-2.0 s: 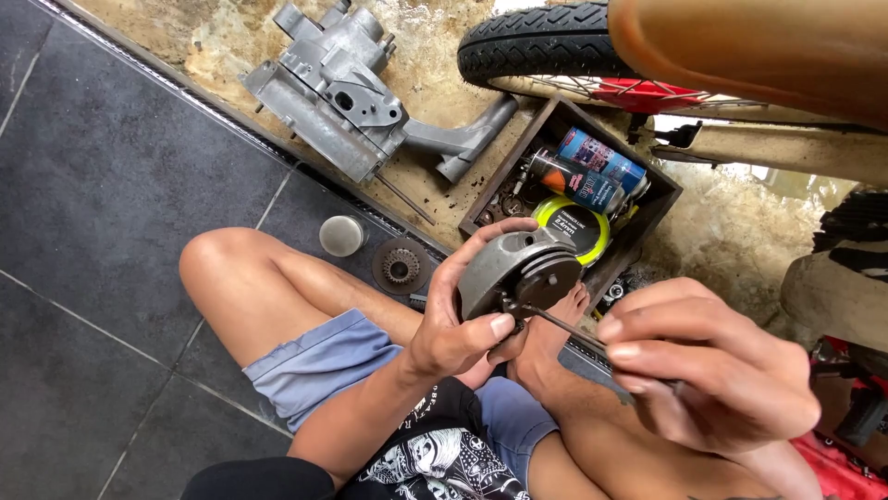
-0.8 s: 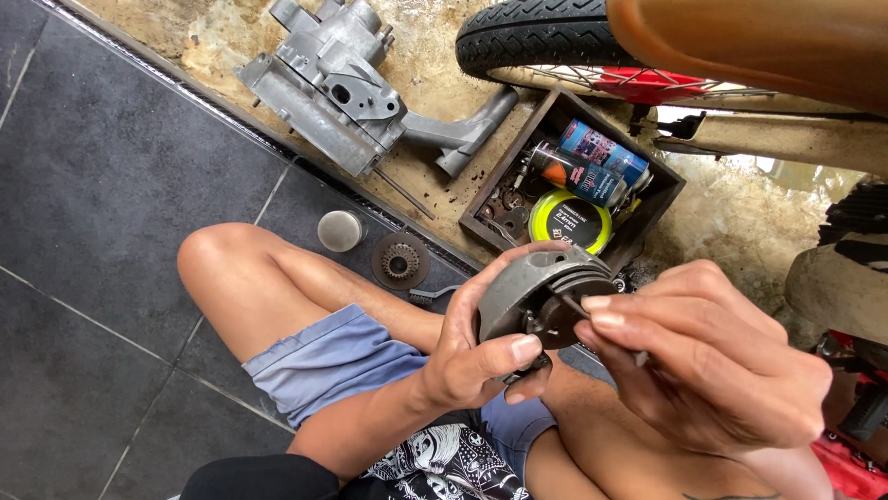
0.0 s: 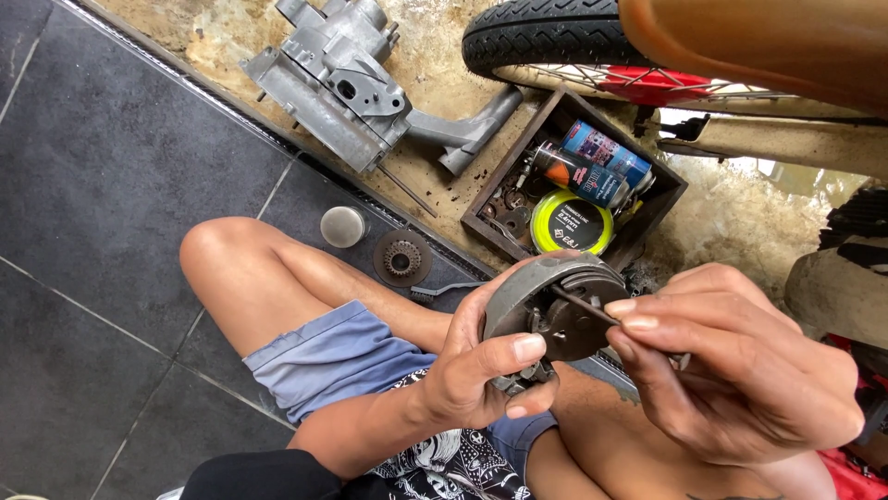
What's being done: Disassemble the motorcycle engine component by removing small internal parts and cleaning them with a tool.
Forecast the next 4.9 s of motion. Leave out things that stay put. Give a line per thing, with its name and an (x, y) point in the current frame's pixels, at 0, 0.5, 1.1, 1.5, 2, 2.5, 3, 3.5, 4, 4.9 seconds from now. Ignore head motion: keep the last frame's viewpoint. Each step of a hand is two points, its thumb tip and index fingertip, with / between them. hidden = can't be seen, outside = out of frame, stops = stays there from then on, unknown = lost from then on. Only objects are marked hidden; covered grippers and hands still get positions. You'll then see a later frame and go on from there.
grey metal gear selector housing: (549, 304) (544, 305) (536, 286) (525, 279) (528, 288) (525, 286) (527, 283) (521, 276) (462, 217) (446, 215)
thin metal pick tool: (602, 315) (578, 312) (578, 287) (582, 291) (580, 321) (543, 309) (552, 327) (550, 321) hidden hidden
left hand: (542, 339)/(579, 264) (548, 352)/(574, 263) (537, 325)/(564, 241) (543, 319)/(544, 228) (550, 338)/(536, 232) (540, 331)/(538, 234) (543, 331)/(534, 229) (539, 314)/(528, 227) (478, 242)/(460, 182) (457, 232)/(439, 177)
right hand: (608, 326)/(630, 320) (600, 336)/(600, 319) (603, 291)/(608, 291) (603, 308)/(610, 295) (605, 340)/(603, 329) (583, 403)/(548, 340) (550, 394)/(560, 359) (560, 386)/(560, 352) (590, 186)/(593, 182) (542, 170)/(543, 161)

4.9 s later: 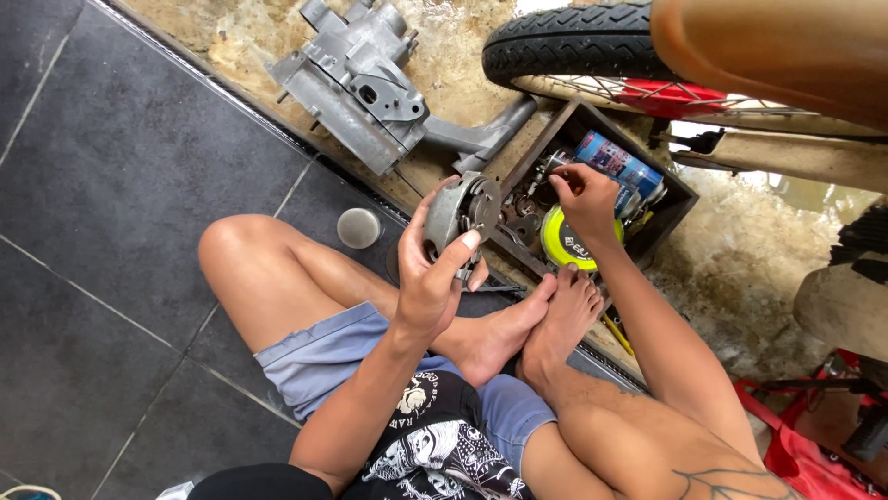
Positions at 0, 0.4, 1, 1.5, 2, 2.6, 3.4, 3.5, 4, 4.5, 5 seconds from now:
grey metal gear selector housing: (462, 219) (496, 239) (529, 299) (534, 334) (539, 347) (528, 339) (532, 315) (534, 310) (541, 298) (541, 280) (541, 281)
thin metal pick tool: hidden hidden (638, 354) (623, 360) (623, 378) (607, 338) (625, 325) (620, 324) (605, 333) (584, 292) (579, 291)
left hand: (473, 237)/(457, 182) (513, 272)/(499, 195) (543, 350)/(527, 257) (538, 407)/(524, 293) (548, 407)/(534, 302) (542, 402)/(521, 301) (546, 390)/(521, 273) (545, 360)/(527, 267) (547, 348)/(525, 238) (545, 318)/(533, 226) (550, 319)/(547, 232)
right hand: (553, 178)/(554, 170) (645, 187)/(649, 181) (680, 403)/(682, 379) (656, 401)/(656, 384) (686, 443)/(657, 410) (635, 349)/(630, 340) (664, 343)/(650, 328) (651, 349)/(646, 331) (633, 357)/(627, 340) (611, 331)/(596, 307) (612, 319)/(595, 293)

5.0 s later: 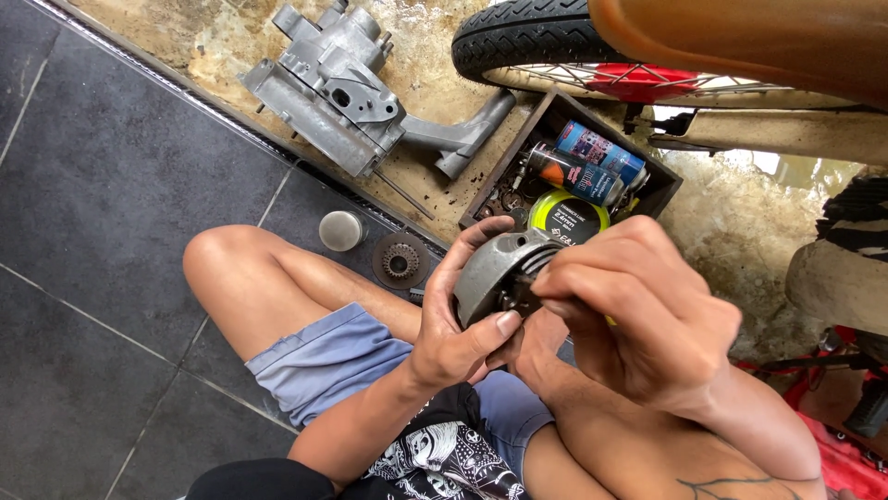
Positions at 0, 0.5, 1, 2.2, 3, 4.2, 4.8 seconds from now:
grey metal gear selector housing: (505, 275) (509, 274) (506, 265) (414, 257) (472, 244) (523, 244) (490, 269)
small grey-handled wire brush: (416, 293) (416, 293) (416, 293) (458, 284) (591, 202) (642, 194) (627, 230)
left hand: (513, 312)/(511, 227) (523, 303)/(513, 229) (528, 293)/(514, 227) (409, 263)/(416, 213) (493, 266)/(488, 210) (560, 261)/(517, 197) (499, 292)/(482, 235)
right hand: (556, 307)/(546, 283) (528, 324)/(530, 311) (561, 286)/(543, 280) (465, 293)/(468, 278) (607, 198)/(599, 186) (668, 208)/(663, 175) (649, 241)/(633, 210)

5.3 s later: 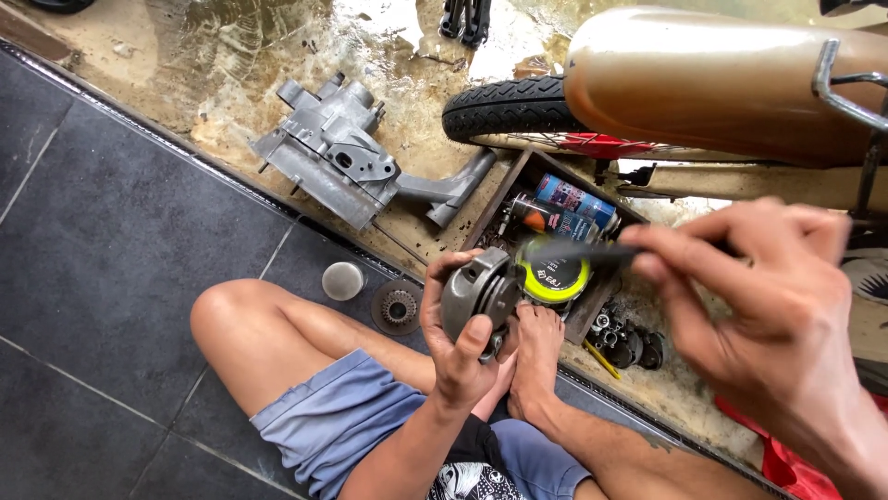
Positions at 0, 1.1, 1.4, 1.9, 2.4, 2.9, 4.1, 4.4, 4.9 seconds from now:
grey metal gear selector housing: (480, 296) (478, 297) (471, 305) (467, 311) (487, 299) (495, 294) (493, 294) (486, 298) (489, 304)
small grey-handled wire brush: (612, 251) (612, 255) (583, 273) (576, 279) (597, 260) (616, 277) (602, 267) (604, 255) (603, 282)
left hand: (482, 322)/(470, 264) (475, 319)/(463, 264) (484, 331)/(452, 277) (479, 338)/(451, 283) (479, 327)/(482, 263) (496, 324)/(492, 256) (525, 316)/(487, 249) (516, 321)/(477, 257) (524, 332)/(479, 270)
right hand: (637, 260)/(629, 227) (632, 255)/(613, 235) (600, 284)/(587, 262) (594, 291)/(582, 261) (613, 270)/(604, 244) (626, 276)/(624, 257) (612, 272)/(616, 256) (616, 262)/(616, 243) (613, 296)/(604, 268)

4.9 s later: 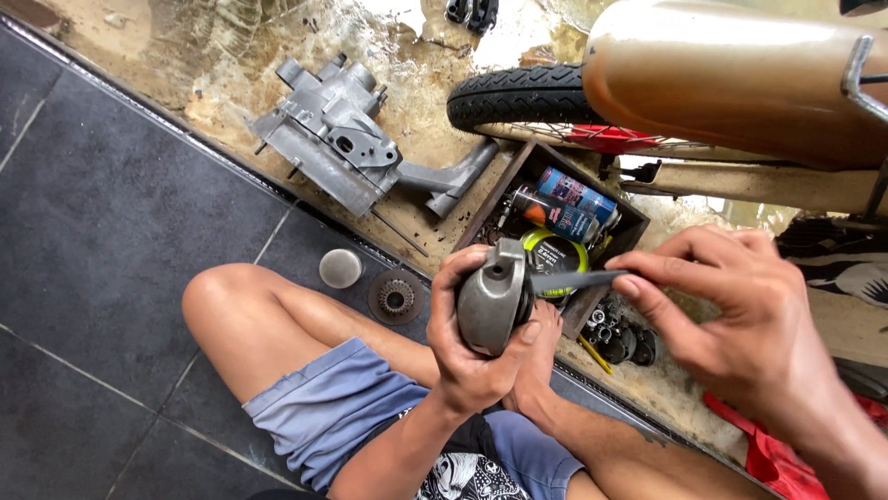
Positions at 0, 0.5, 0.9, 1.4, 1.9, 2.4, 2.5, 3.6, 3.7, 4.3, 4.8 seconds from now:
grey metal gear selector housing: (494, 296) (493, 293) (480, 287) (469, 287) (484, 291) (479, 291) (475, 291) (486, 288) (487, 285) (483, 268) (506, 315)
small grey-handled wire brush: (609, 276) (616, 257) (596, 273) (549, 273) (534, 303) (529, 316) (549, 273) (617, 283) (596, 307) (597, 276) (636, 283)
left hand: (529, 325)/(484, 261) (527, 328)/(486, 252) (501, 315)/(476, 253) (465, 305)/(470, 239) (465, 297)/(481, 248) (450, 297)/(477, 248) (441, 304)/(475, 249) (506, 323)/(480, 242) (504, 327)/(475, 240) (464, 290)/(451, 227) (469, 341)/(471, 256)
right hand: (619, 291)/(611, 262) (627, 272)/(623, 247) (599, 287)/(590, 257) (569, 290)/(555, 269) (546, 329)/(538, 304) (550, 323)/(544, 298) (571, 282)/(563, 268) (628, 302)/(613, 267) (617, 330)/(596, 298) (616, 305)/(600, 264) (652, 309)/(641, 269)

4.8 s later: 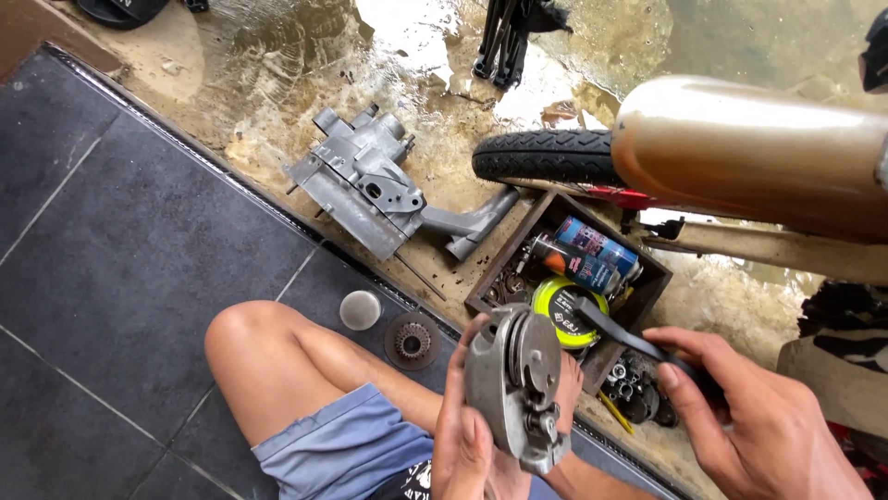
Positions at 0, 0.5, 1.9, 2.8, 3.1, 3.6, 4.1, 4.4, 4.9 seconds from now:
grey metal gear selector housing: (515, 385) (527, 344) (529, 330) (533, 334) (533, 340) (523, 332) (525, 332) (526, 347) (524, 353)
small grey-handled wire brush: (649, 350) (599, 344) (670, 302) (616, 331) (620, 325) (613, 312) (581, 350) (578, 375) (567, 372)
left hand: (476, 412)/(482, 319) (494, 351)/(507, 303) (498, 332)/(510, 290) (505, 341)/(516, 287) (499, 338)/(523, 290) (483, 327)/(514, 286) (490, 304)/(536, 301) (494, 314)/(540, 308) (488, 324)/(550, 314)
right hand: (667, 380)/(655, 336) (641, 379)/(614, 337) (699, 327)/(678, 293) (664, 362)/(630, 329) (672, 357)/(639, 336) (650, 340)/(632, 313) (603, 373)/(580, 347) (586, 403)/(610, 387) (567, 397)/(612, 422)

